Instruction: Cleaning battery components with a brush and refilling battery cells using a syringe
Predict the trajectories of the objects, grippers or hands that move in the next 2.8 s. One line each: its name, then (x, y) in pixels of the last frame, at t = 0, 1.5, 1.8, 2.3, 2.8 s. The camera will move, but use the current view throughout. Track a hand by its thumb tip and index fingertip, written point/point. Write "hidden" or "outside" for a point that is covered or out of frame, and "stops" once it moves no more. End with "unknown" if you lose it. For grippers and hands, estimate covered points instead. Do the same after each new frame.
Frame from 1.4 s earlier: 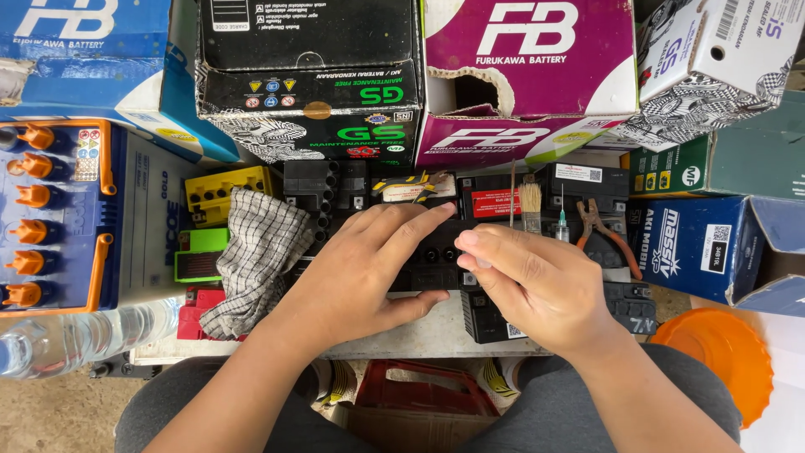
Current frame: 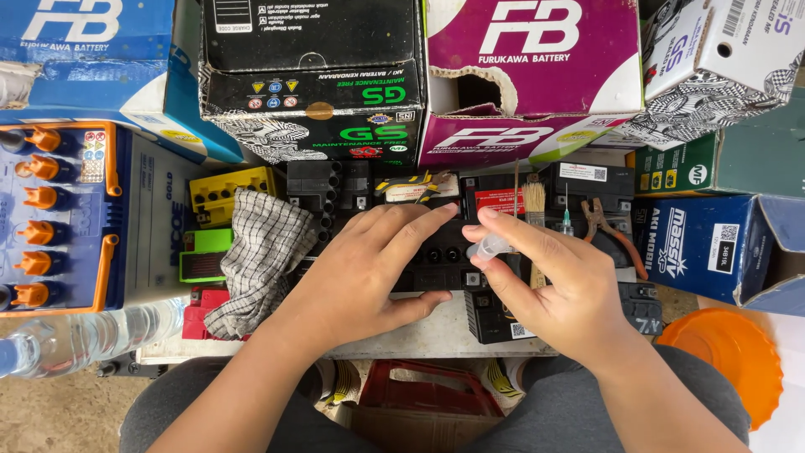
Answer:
clear plastic syringe without needle: (488, 248) (515, 257) (519, 290) (608, 333) outside
left hand: (448, 296)/(451, 210) (450, 310)/(445, 225) (425, 318)/(416, 252) (478, 361)/(486, 342) outside
right hand: (484, 261)/(487, 212) (503, 263)/(501, 233) (521, 287)/(508, 270) (609, 330)/(607, 311) outside

